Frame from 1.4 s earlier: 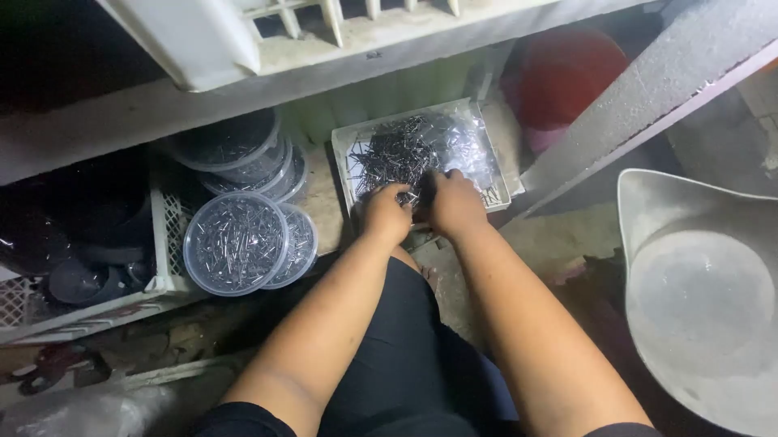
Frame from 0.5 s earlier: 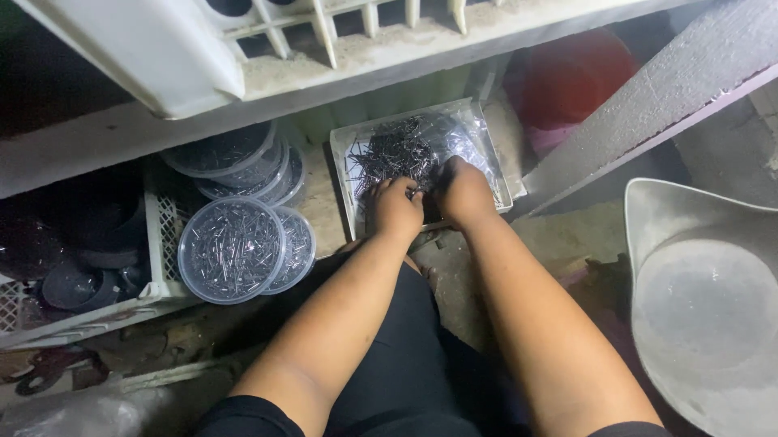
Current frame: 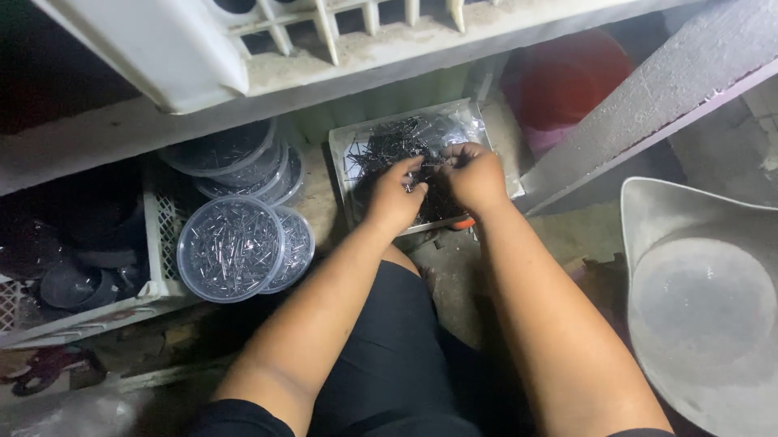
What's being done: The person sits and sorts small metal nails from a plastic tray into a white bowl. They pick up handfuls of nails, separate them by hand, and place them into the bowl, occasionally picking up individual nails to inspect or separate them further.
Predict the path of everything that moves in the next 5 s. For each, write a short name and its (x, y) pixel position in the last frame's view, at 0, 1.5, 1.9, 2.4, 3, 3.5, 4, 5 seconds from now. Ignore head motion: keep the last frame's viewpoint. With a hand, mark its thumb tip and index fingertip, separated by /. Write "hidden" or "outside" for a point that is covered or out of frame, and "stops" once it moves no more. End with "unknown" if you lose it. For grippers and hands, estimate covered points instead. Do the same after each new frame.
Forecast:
small bunch of metal nails: (438, 165) (501, 175) (733, 304) (707, 335) (680, 341) (659, 346) stops
left hand: (424, 188)/(421, 159) (465, 160)/(509, 154) (747, 281)/(750, 261) (767, 369)/outside (682, 335)/(709, 321) (443, 173)/(437, 151) (399, 163)/(393, 167) (394, 171)/(401, 174)
right hand: (446, 169)/(444, 157) (511, 187)/(523, 165) (749, 320)/(776, 300) (697, 347)/(701, 331) (700, 315)/(712, 290) (481, 217)/(483, 187) (434, 196)/(430, 170) (431, 199)/(429, 170)

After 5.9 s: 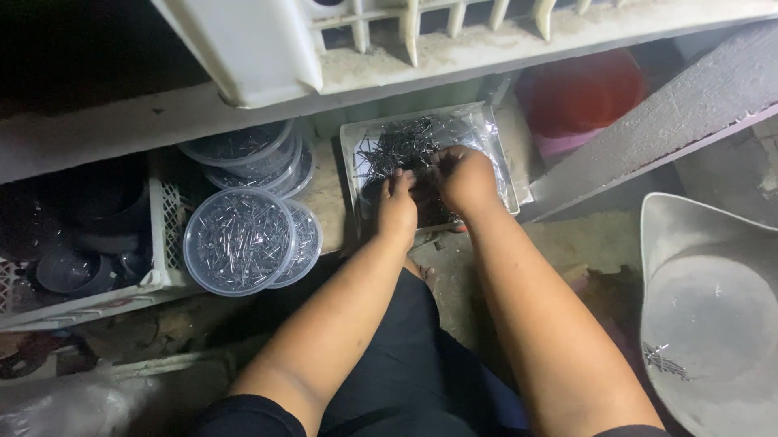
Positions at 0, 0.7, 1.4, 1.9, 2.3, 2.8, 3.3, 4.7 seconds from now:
small bunch of metal nails: (438, 161) (437, 149) (447, 153) (667, 235) (765, 371) (711, 373) hidden hidden
left hand: (396, 173)/(402, 177) (410, 155)/(423, 153) (418, 152)/(439, 151) (581, 202)/(621, 205) (777, 371)/(727, 347) (700, 367)/(689, 354) (728, 368)/(758, 354) (423, 195)/(426, 181)
right hand: (437, 168)/(434, 161) (440, 153)/(442, 142) (450, 159)/(455, 144) (668, 247)/(697, 218) (748, 378)/(759, 359) (733, 384)/(727, 358) (767, 378)/(764, 359) (437, 214)/(438, 197)

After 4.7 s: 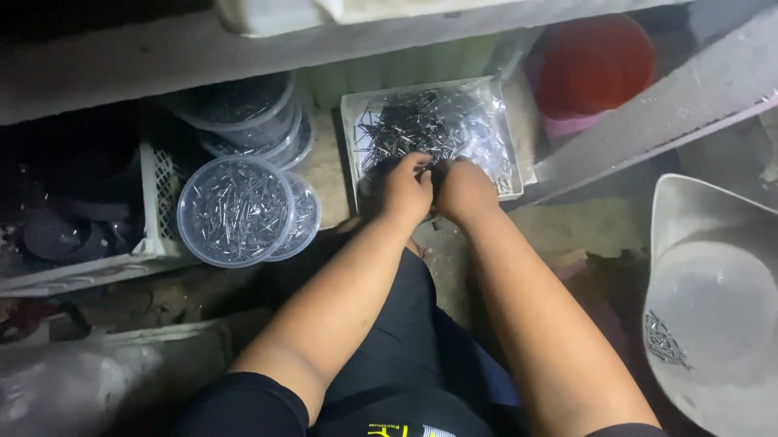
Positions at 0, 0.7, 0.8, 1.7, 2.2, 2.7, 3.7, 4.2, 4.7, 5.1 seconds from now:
small bunch of metal nails: hidden hidden hidden (432, 166) (432, 155) (432, 145) (518, 120) outside (714, 356) (710, 354)
left hand: (427, 172)/(430, 158) (419, 177)/(418, 165) (420, 179)/(419, 165) (424, 171)/(422, 160) (417, 152)/(409, 149) (412, 134)/(401, 135) (492, 91)/(476, 100) outside/(760, 247) (711, 350)/(699, 335) (702, 330)/(705, 338)
right hand: (441, 191)/(442, 175) (441, 194)/(442, 173) (446, 198)/(449, 169) (450, 183)/(455, 171) (455, 157)/(461, 150) (454, 144)/(469, 145) (560, 112)/(586, 125) outside (727, 360)/(737, 357) (738, 358)/(736, 344)

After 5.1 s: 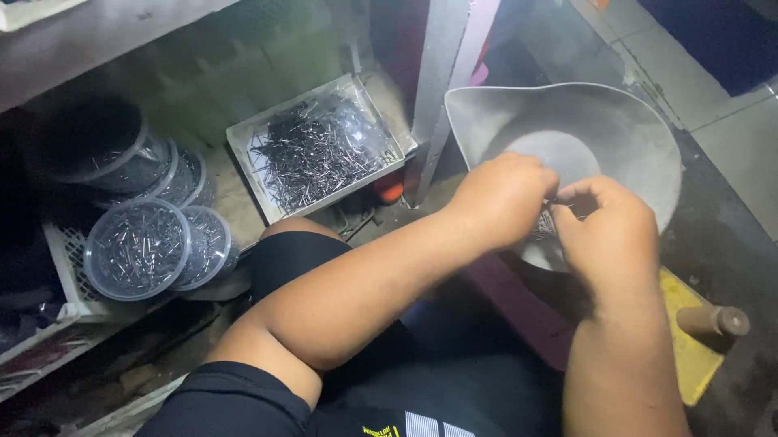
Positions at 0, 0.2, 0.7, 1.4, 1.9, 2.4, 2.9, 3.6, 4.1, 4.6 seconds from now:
left hand: (532, 200)/(540, 206) (522, 181)/(530, 177) (358, 147)/(361, 134) (316, 171)/(306, 145) (320, 162)/(317, 155) (312, 165)/(310, 158) (310, 163)/(304, 158) (304, 160)/(300, 157) (307, 161)/(304, 157) (310, 160)/(306, 157)
right hand: (562, 209)/(559, 200) (548, 183)/(550, 175) (372, 143)/(377, 136) (338, 181)/(332, 162) (329, 180)/(334, 152) (324, 178)/(330, 154) (331, 180)/(325, 154) (338, 163)/(330, 153) (346, 152)/(346, 149) (338, 154)/(335, 143)

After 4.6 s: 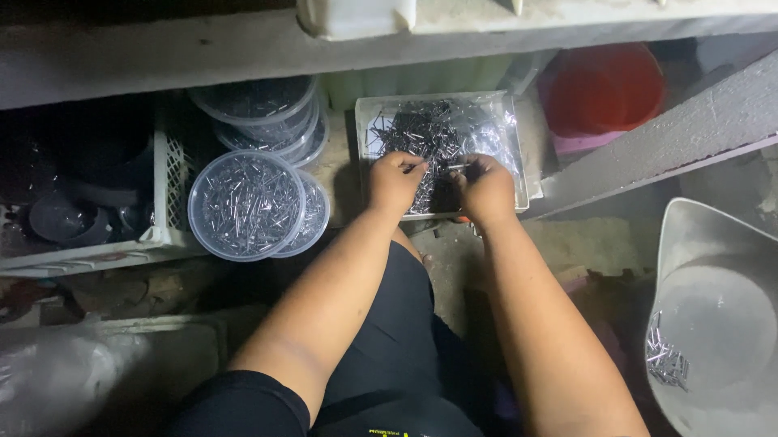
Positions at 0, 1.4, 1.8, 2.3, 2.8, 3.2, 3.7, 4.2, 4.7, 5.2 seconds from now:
small bunch of metal nails: (442, 168) (442, 149) (445, 143) (462, 142) (627, 200) (751, 355) (700, 383) hidden hidden hidden
left hand: (426, 167)/(422, 162) (419, 148)/(409, 145) (424, 146)/(414, 144) (439, 138)/(429, 136) (614, 194)/(592, 184) (727, 351)/(731, 346) (695, 366)/(704, 372) (663, 324)/(689, 327) (465, 192)/(468, 171) (461, 182)/(468, 168)
right hand: (459, 176)/(460, 162) (460, 148)/(466, 145) (466, 141)/(472, 134) (482, 136)/(495, 128) (647, 215)/(673, 195) (775, 376)/outside (721, 388)/(725, 366) (701, 338)/(701, 321) (491, 212)/(491, 194) (471, 198)/(472, 183)

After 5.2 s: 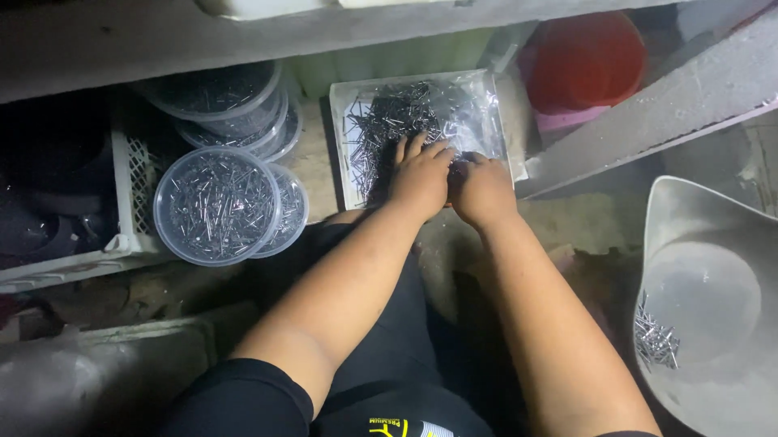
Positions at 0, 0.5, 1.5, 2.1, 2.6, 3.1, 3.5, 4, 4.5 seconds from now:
small clear plastic bag: hidden (470, 158) (679, 303) (710, 363) (767, 394) (740, 333) (732, 327) (729, 338) (740, 346)
left hand: (445, 169)/(452, 154) (453, 163)/(453, 157) (623, 268)/(628, 255) (674, 338)/(690, 314) (710, 409)/outside (711, 337)/outside (731, 320)/(760, 318) (732, 339)/(728, 321) (742, 337)/(725, 317)
right hand: (456, 185)/(457, 169) (486, 177)/(487, 156) outside (748, 388)/(755, 375) (775, 402)/outside outside (659, 347)/(664, 345) (685, 352)/(693, 354) outside

